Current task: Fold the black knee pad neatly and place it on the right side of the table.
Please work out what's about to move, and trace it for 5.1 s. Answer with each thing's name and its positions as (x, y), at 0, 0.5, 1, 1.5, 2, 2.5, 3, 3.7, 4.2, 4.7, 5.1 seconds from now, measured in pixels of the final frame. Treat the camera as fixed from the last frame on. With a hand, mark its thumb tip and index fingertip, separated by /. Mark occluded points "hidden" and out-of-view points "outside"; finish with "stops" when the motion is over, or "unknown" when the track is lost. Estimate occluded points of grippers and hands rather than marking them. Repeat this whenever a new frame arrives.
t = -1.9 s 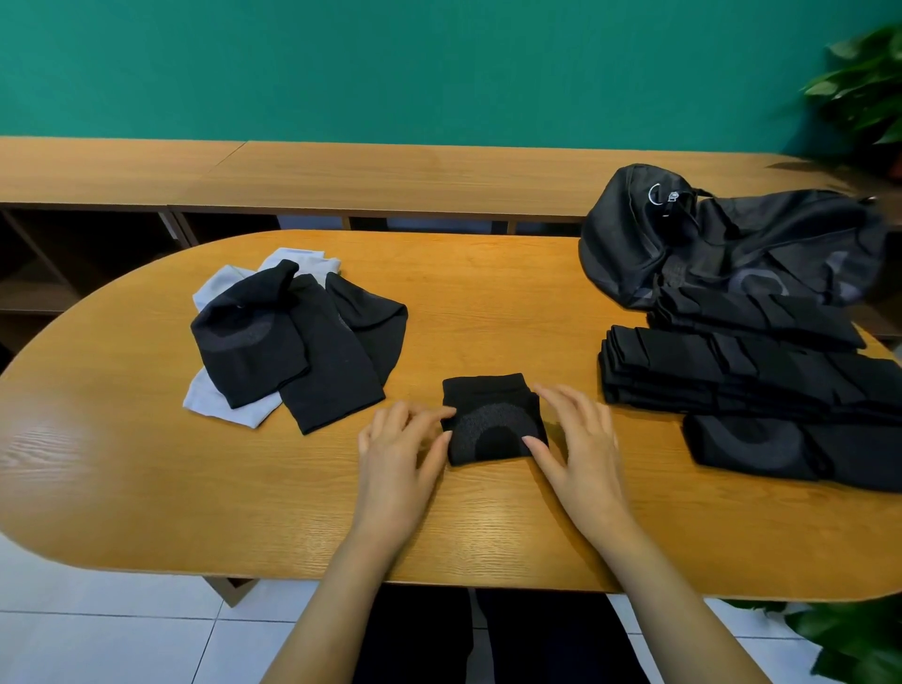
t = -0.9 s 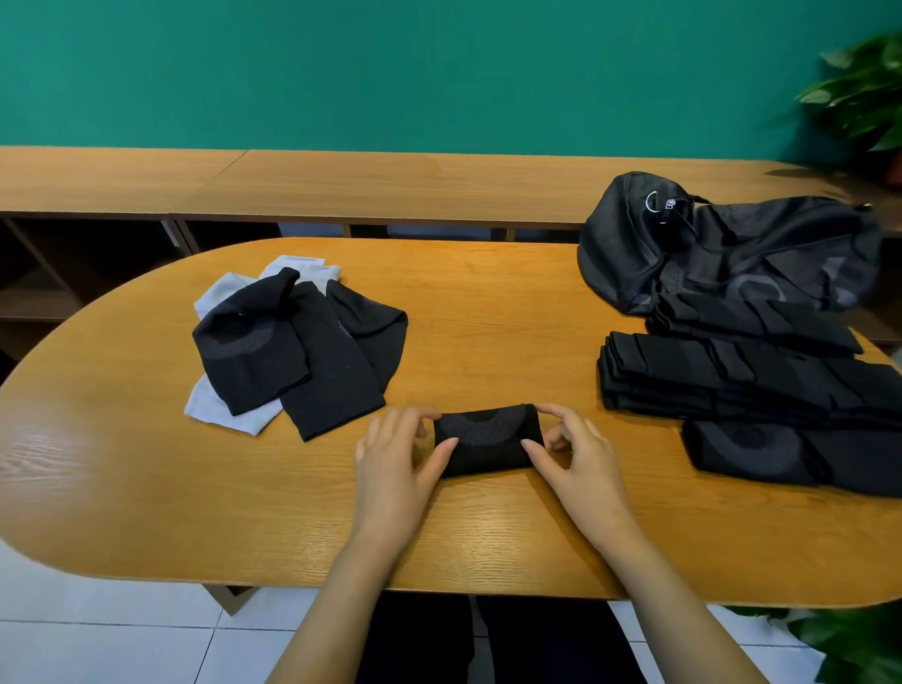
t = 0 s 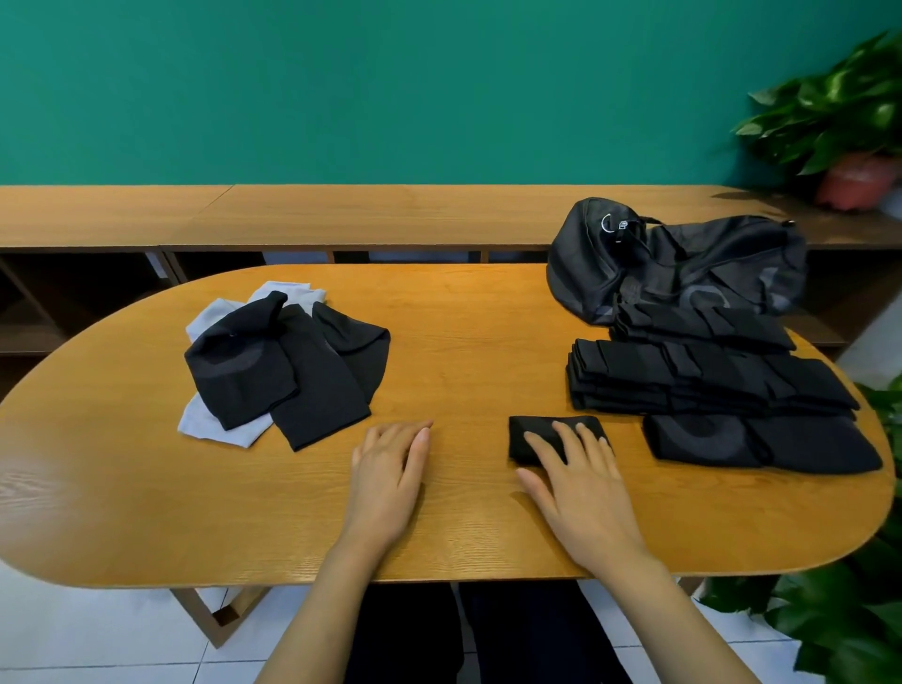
black knee pad: (552, 437) (599, 429) (608, 433) stops
black knee pad: (317, 381) (317, 381) (317, 381) (327, 379) (345, 360) (458, 383) (453, 390) (456, 403) (447, 410) stops
left hand: (423, 428)/(435, 418) (424, 431)/(435, 421) (371, 426)/(352, 407) (315, 395)/(312, 372) (287, 368)/(277, 352) (365, 398)/(359, 379) (443, 456)/(444, 438) (436, 461)/(435, 437) (416, 444)/(404, 422) (443, 460)/(426, 424) (418, 442)/(424, 422)
right hand: (523, 464)/(529, 432) (576, 457)/(581, 417) (472, 449)/(472, 409) (350, 380)/(356, 348) (380, 352)/(370, 327) (450, 444)/(449, 405) (467, 446)/(460, 419) (506, 452)/(485, 428) (483, 447)/(495, 422) (467, 452)/(471, 422) (482, 453)/(477, 417)

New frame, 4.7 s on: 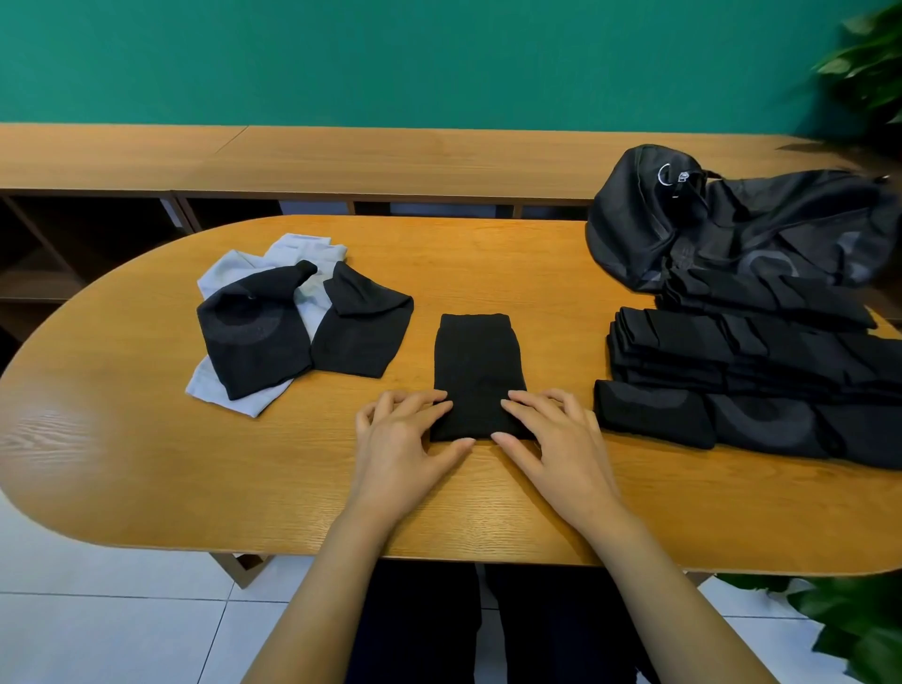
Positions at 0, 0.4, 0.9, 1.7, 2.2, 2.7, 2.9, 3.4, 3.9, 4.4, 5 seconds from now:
black knee pad: (479, 379) (478, 377) (482, 398) (485, 395) (483, 400) (480, 423) (479, 417) (481, 422) (635, 485) (681, 481) (670, 470)
left hand: (471, 434)/(453, 394) (445, 414)/(451, 392) (452, 414)/(427, 365) (446, 428)/(456, 388) (439, 405)/(438, 401) (435, 421)/(438, 389) (434, 421)/(455, 404) (467, 435)/(467, 407) (580, 484)/(588, 462) (499, 430)/(493, 392) (370, 379)/(359, 353)
right hand: (497, 428)/(501, 395) (513, 428)/(508, 389) (519, 416)/(530, 373) (496, 427)/(506, 389) (524, 416)/(522, 384) (517, 417)/(527, 386) (502, 428)/(492, 409) (491, 444)/(500, 420) (602, 489)/(596, 482) (609, 485)/(616, 465) (415, 403)/(422, 365)

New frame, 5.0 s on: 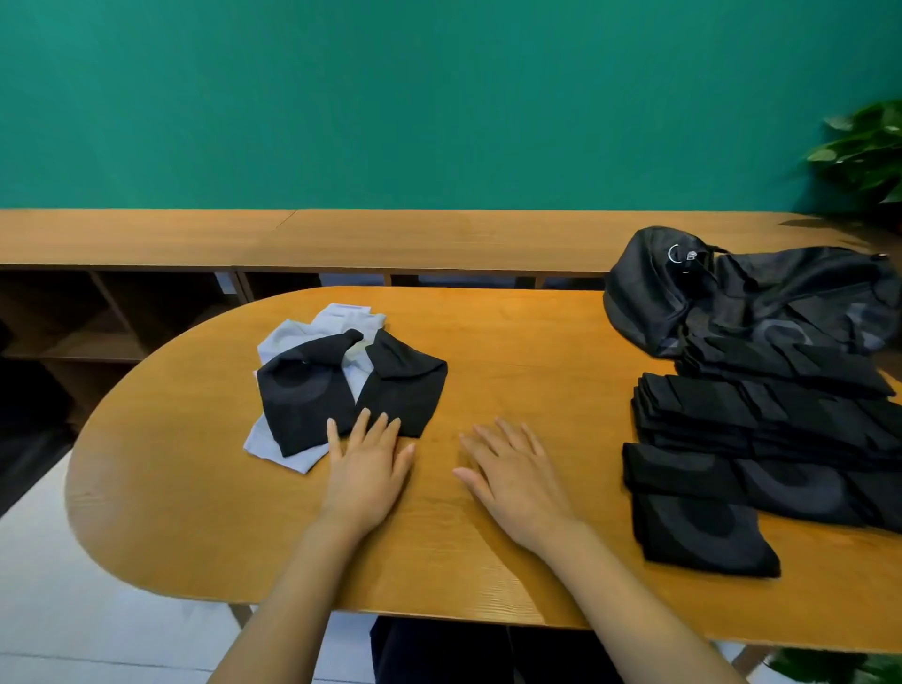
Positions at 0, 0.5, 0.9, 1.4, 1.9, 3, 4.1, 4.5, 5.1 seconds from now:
black knee pad: (402, 384) (457, 442) (461, 436) (454, 437) (463, 437) (454, 452) (462, 451) (459, 469) (457, 462)
left hand: (412, 438)/(400, 413) (470, 490)/(479, 496) (469, 509)/(478, 504) (436, 496)/(440, 487) (452, 516)/(442, 471) (446, 505)/(437, 472) (424, 488)/(420, 455) (418, 489)/(418, 464) (446, 512)/(438, 464)
right hand: (458, 462)/(460, 426) (477, 431)/(463, 430) (493, 410)/(494, 375) (469, 517)/(468, 466) (505, 488)/(493, 472) (473, 507)/(464, 470) (499, 487)/(502, 459) (498, 490)/(502, 464) (475, 503)/(465, 468)

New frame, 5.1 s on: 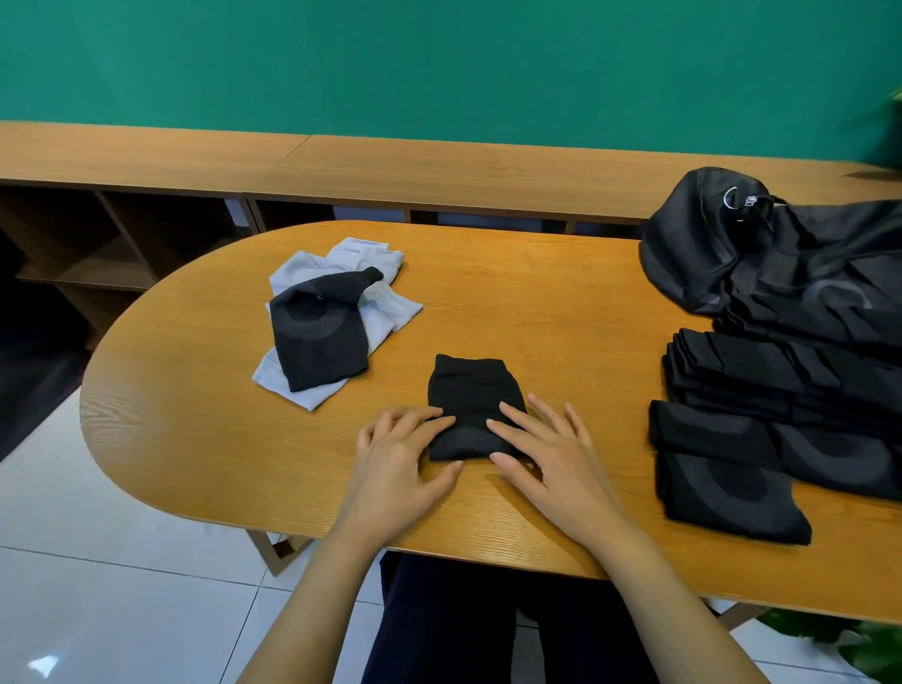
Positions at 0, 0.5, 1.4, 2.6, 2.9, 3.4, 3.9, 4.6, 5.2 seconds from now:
black knee pad: (475, 409) (480, 412) (476, 429) (515, 450) (624, 436) (746, 439) (739, 440) (724, 434) (724, 434)
black knee pad: (320, 331) (320, 331) (320, 331) (320, 331) (320, 331) (320, 331) (320, 331) (326, 327) (456, 388)
left hand: (463, 458)/(456, 409) (452, 444)/(452, 415) (438, 433)/(444, 410) (489, 474)/(495, 400) (582, 430)/(562, 358) (695, 424)/(686, 405) (592, 411)/(590, 378) (385, 384)/(366, 361) (494, 430)/(501, 458)
right hand: (494, 450)/(484, 414) (523, 445)/(509, 406) (507, 439)/(498, 404) (532, 451)/(535, 406) (658, 436)/(665, 392) (766, 457)/(801, 421) (674, 446)/(683, 403) (497, 414)/(501, 370) (512, 412)/(485, 399)

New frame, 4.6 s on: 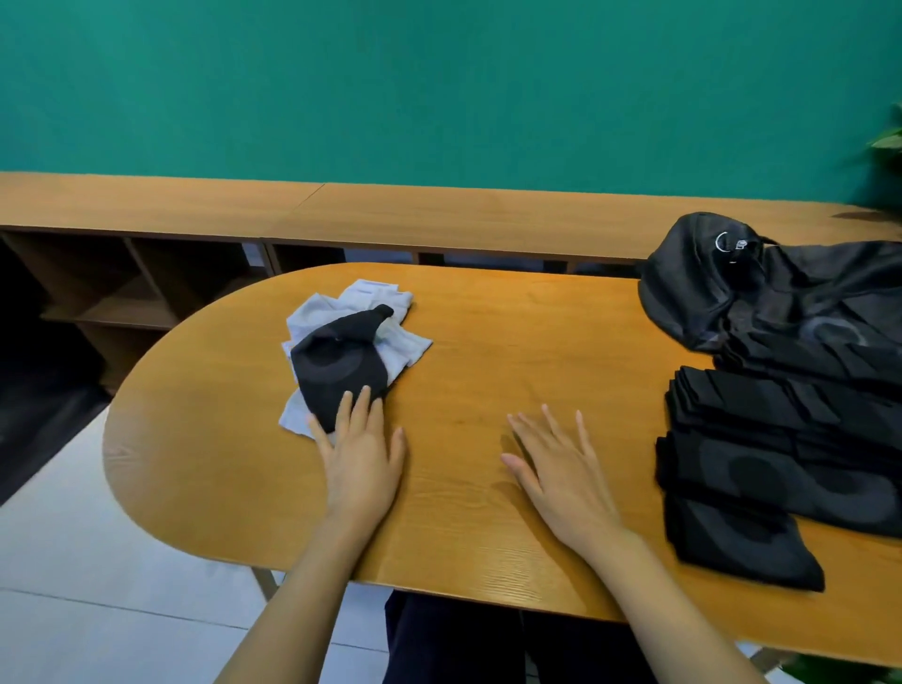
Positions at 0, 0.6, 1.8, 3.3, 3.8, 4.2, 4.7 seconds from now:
black knee pad: (340, 367) (466, 426) (515, 417) (521, 429) (516, 450) (520, 442) (524, 445)
left hand: (396, 422)/(378, 399) (503, 468)/(511, 495) (484, 474)/(496, 455) (499, 472)/(485, 431) (486, 468)/(477, 438) (513, 485)/(496, 444) (512, 484)/(492, 441)
right hand: (506, 452)/(508, 408) (520, 449)/(493, 436) (551, 479)/(543, 458) (561, 478)/(544, 445) (553, 480)/(555, 435) (534, 484)/(524, 445) (535, 489)/(535, 444)

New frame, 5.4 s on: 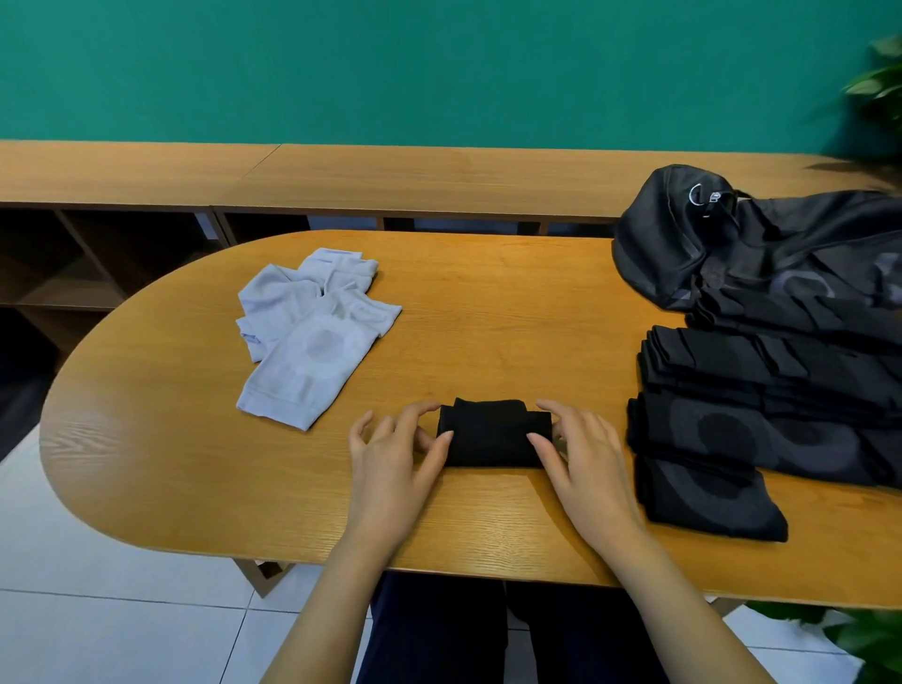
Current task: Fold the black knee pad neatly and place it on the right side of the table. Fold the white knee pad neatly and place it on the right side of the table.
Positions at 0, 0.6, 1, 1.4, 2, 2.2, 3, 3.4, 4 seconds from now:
black knee pad: (493, 434) (493, 443) (493, 434) (596, 441) (807, 489) (821, 496) (835, 512) stops
white knee pad: (317, 358) (317, 358) (317, 358) (317, 358) (317, 358) (317, 358) (317, 358) (315, 354) (460, 392)
left hand: (448, 428)/(439, 398) (441, 418)/(426, 405) (486, 445)/(466, 375) (580, 449)/(555, 352) (670, 519)/(682, 474) (683, 534)/(691, 486) (541, 440)/(546, 414) (365, 405)/(346, 382) (462, 471)/(456, 433)
right hand: (532, 434)/(537, 398) (525, 439)/(519, 431) (509, 474)/(497, 472) (637, 445)/(629, 417) (860, 500)/outside (817, 493)/(807, 450) (626, 425)/(617, 377) (440, 412)/(429, 379) (487, 421)/(479, 397)

